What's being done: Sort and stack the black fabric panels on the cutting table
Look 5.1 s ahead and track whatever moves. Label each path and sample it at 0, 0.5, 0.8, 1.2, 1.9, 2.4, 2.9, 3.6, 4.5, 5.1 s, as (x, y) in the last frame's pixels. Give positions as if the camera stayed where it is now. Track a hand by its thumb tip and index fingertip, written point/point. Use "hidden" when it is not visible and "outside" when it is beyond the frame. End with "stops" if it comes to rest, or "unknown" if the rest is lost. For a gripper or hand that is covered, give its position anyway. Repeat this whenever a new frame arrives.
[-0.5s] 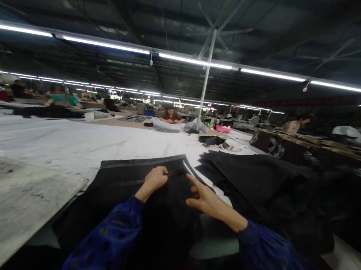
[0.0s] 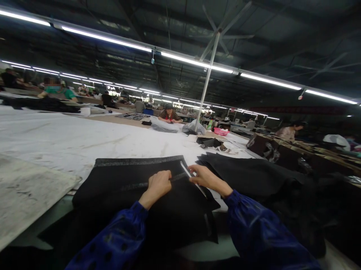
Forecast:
black fabric panel: (155, 214) (160, 217) (161, 215) (163, 216) (165, 211) (165, 211) (165, 214) (163, 216) (164, 218) (153, 221)
left hand: (168, 182)/(171, 180) (175, 178)/(174, 180) (176, 178)/(179, 176) (176, 178)/(179, 179) (177, 179)/(179, 177) (177, 179)/(179, 177) (177, 179)/(179, 177) (175, 178)/(179, 180) (174, 179)/(178, 183) (155, 184)/(158, 187)
right hand: (192, 179)/(187, 172) (184, 190)/(176, 187) (198, 173)/(195, 176) (190, 174)/(185, 175) (192, 172)/(188, 174) (191, 173)/(190, 175) (190, 175)/(188, 177) (188, 176)/(188, 178) (189, 180)/(181, 179) (186, 185)/(171, 181)

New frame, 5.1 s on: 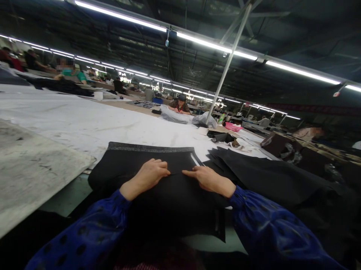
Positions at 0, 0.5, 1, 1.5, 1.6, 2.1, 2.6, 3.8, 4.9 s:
black fabric panel: (164, 208) (156, 212) (143, 218) (130, 222) (128, 223) (146, 215) (185, 193) (159, 204) (145, 212)
left hand: (167, 173)/(169, 176) (154, 175)/(160, 178) (127, 178)/(136, 181) (105, 182)/(117, 184) (104, 181)/(117, 183) (76, 190)/(89, 187) unknown
right hand: (199, 177)/(182, 171) (185, 178)/(177, 176) (174, 177)/(161, 174) (161, 179)/(139, 177) (149, 179)/(130, 177) (187, 181)/(188, 179) (233, 130)/(232, 137) (166, 176)/(159, 171) (145, 181)/(125, 179)

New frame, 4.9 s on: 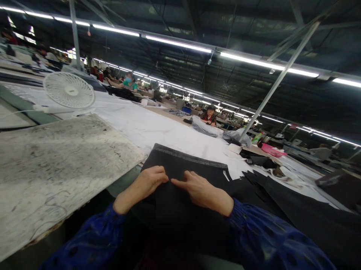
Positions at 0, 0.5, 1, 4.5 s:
left hand: (166, 178)/(168, 183) (159, 179)/(161, 176) (157, 176)/(159, 180) (215, 228)/(231, 218)
right hand: (190, 187)/(171, 180) (191, 187)/(170, 180) (184, 186)/(168, 183) (338, 181)/(326, 180)

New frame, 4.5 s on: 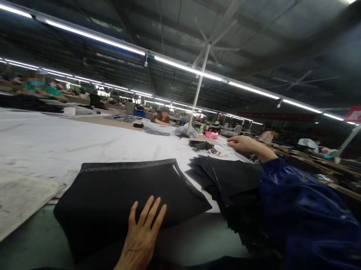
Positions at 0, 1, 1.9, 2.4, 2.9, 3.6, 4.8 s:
black fabric panel: (133, 201) (129, 206) (141, 186) (142, 187) (141, 184) (142, 196) (152, 192)
left hand: (156, 225)/(167, 207) (179, 197)/(171, 179) unknown
right hand: (224, 148)/(221, 149) (193, 170)/(189, 171) (183, 185)/(181, 185) (164, 172)/(166, 165) (168, 175)/(167, 170) (176, 159)/(174, 156) (218, 121)/(217, 129)

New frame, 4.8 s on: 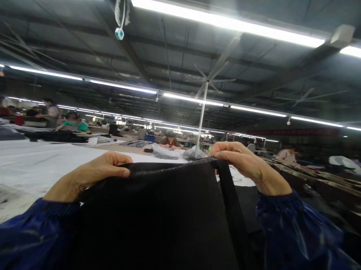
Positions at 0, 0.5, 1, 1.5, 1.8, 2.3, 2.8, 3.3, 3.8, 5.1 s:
black fabric panel: (161, 221) (161, 245) (158, 252) (164, 252) (163, 250) (163, 250) (164, 253) (165, 253) (167, 251) (170, 252)
left hand: (133, 169)/(131, 173) (149, 212)/(141, 214) (147, 207)/(144, 207) (176, 202)/(176, 205) (174, 202)/(175, 205) (178, 203)/(180, 206) (177, 201)/(178, 204) (181, 196)/(182, 201) (181, 199)/(183, 202) (185, 191)/(186, 195)
right hand: (213, 155)/(214, 161) (195, 194)/(191, 191) (181, 237)/(173, 227) (185, 234)/(176, 227) (185, 234)/(177, 226) (184, 233)/(177, 226) (184, 234)/(176, 227) (184, 234)/(176, 227) (184, 234)/(176, 227) (195, 199)/(193, 202)

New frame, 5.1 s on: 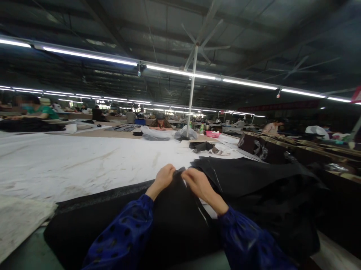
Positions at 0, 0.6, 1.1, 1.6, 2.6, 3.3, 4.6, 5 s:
left hand: (174, 169)/(175, 173) (174, 170)/(176, 174) (184, 188)/(186, 192) (182, 194)/(184, 196) (170, 178)/(172, 181) (171, 180)/(173, 182) (177, 174)/(178, 178) (171, 169)/(173, 172)

